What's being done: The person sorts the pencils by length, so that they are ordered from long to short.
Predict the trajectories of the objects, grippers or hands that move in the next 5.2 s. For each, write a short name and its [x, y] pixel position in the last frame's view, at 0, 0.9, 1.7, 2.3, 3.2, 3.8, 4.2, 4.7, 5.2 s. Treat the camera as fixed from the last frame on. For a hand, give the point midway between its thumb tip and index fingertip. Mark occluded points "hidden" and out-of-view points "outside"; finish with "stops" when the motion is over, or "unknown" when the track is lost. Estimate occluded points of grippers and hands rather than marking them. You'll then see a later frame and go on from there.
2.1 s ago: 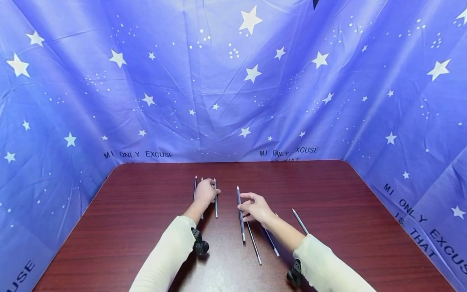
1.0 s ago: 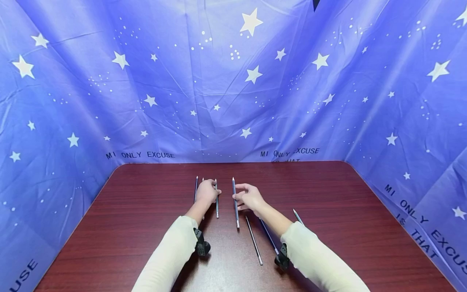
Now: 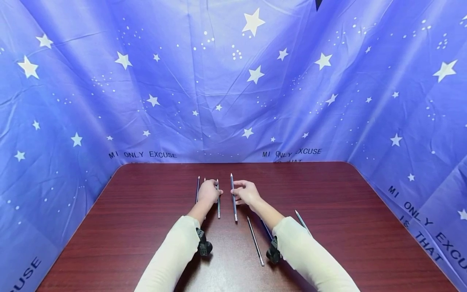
left hand: [223, 187] [223, 188] [223, 188] [223, 188] [223, 188] [223, 187] [224, 187] [228, 185] [237, 192]
right hand: [235, 188] [233, 185] [232, 188] [231, 188] [231, 189] [234, 187] [237, 186] [243, 188] [253, 191]

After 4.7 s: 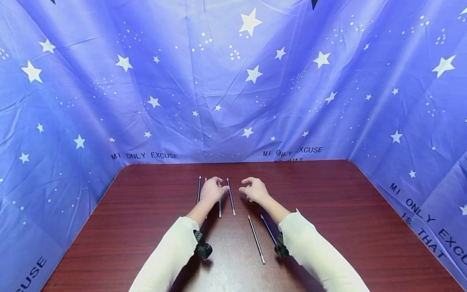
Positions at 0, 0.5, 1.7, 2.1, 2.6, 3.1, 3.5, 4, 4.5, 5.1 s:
black pencil: [256, 239] [256, 239] [256, 239] [257, 240] [256, 240] [253, 239] [248, 238] [248, 236] [245, 233] [250, 228]
dark blue pencil: [271, 234] [271, 234] [271, 234] [271, 235] [271, 235] [271, 235] [271, 234] [271, 234] [269, 229] [272, 224]
left hand: [228, 185] [237, 191] [254, 222] [255, 227] [256, 226] [256, 225] [254, 226] [252, 225] [252, 221] [252, 214]
right hand: [244, 187] [253, 190] [265, 217] [267, 222] [267, 224] [267, 227] [268, 227] [268, 227] [268, 222] [271, 215]

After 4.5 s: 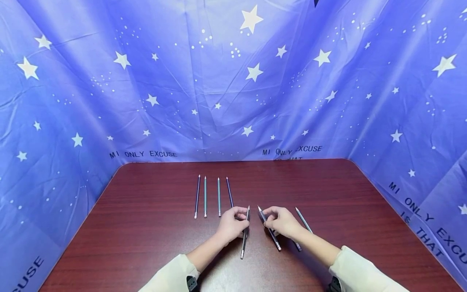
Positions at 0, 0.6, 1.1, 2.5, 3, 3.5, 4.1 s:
black pencil: [245, 232] [250, 227] [249, 225] [244, 199] [243, 193] stops
left hand: [252, 220] [252, 213] [251, 211] [245, 185] stops

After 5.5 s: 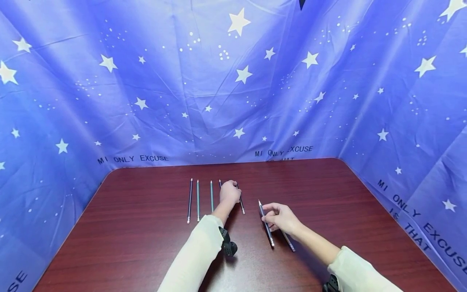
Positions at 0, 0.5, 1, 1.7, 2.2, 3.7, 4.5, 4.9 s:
dark blue pencil: [266, 223] [268, 216] [267, 208] [262, 200] [260, 197] [252, 195] stops
right hand: [265, 215] [268, 208] [268, 199] [263, 192] [261, 189] [252, 189] stops

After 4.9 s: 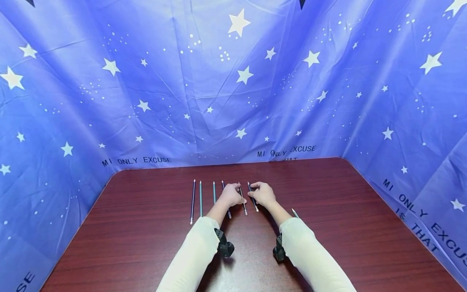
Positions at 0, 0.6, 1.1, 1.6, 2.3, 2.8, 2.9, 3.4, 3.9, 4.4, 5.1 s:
yellow pencil: [286, 233] [286, 233] [286, 233] [286, 233] [286, 233] [286, 233] [286, 233] [286, 233] [286, 233] [287, 233] [275, 232]
left hand: [247, 194] [247, 194] [249, 194] [251, 196] [257, 201] [267, 212] [268, 216] [277, 229] [284, 228] [286, 228] [280, 225]
right hand: [252, 191] [253, 191] [258, 189] [268, 189] [285, 195] [295, 205] [297, 207] [298, 217] stops

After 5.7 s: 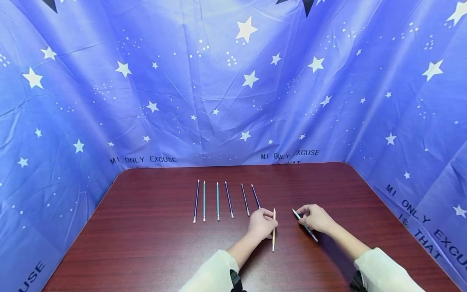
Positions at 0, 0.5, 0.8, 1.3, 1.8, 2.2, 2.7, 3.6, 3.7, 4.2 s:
yellow pencil: [274, 230] [268, 226] [264, 225] [262, 225] [262, 226] [264, 224] [269, 219] [271, 200] [271, 198] [270, 195]
teal pencil: [305, 225] [296, 222] [291, 221] [284, 221] [282, 221] [283, 221] [289, 221] [293, 216] stops
left hand: [279, 222] [272, 218] [268, 217] [264, 215] [264, 215] [265, 214] [270, 209] [273, 191] [272, 189] [271, 186]
right hand: [302, 220] [295, 216] [290, 214] [283, 214] [281, 214] [282, 213] [287, 214] [293, 208] stops

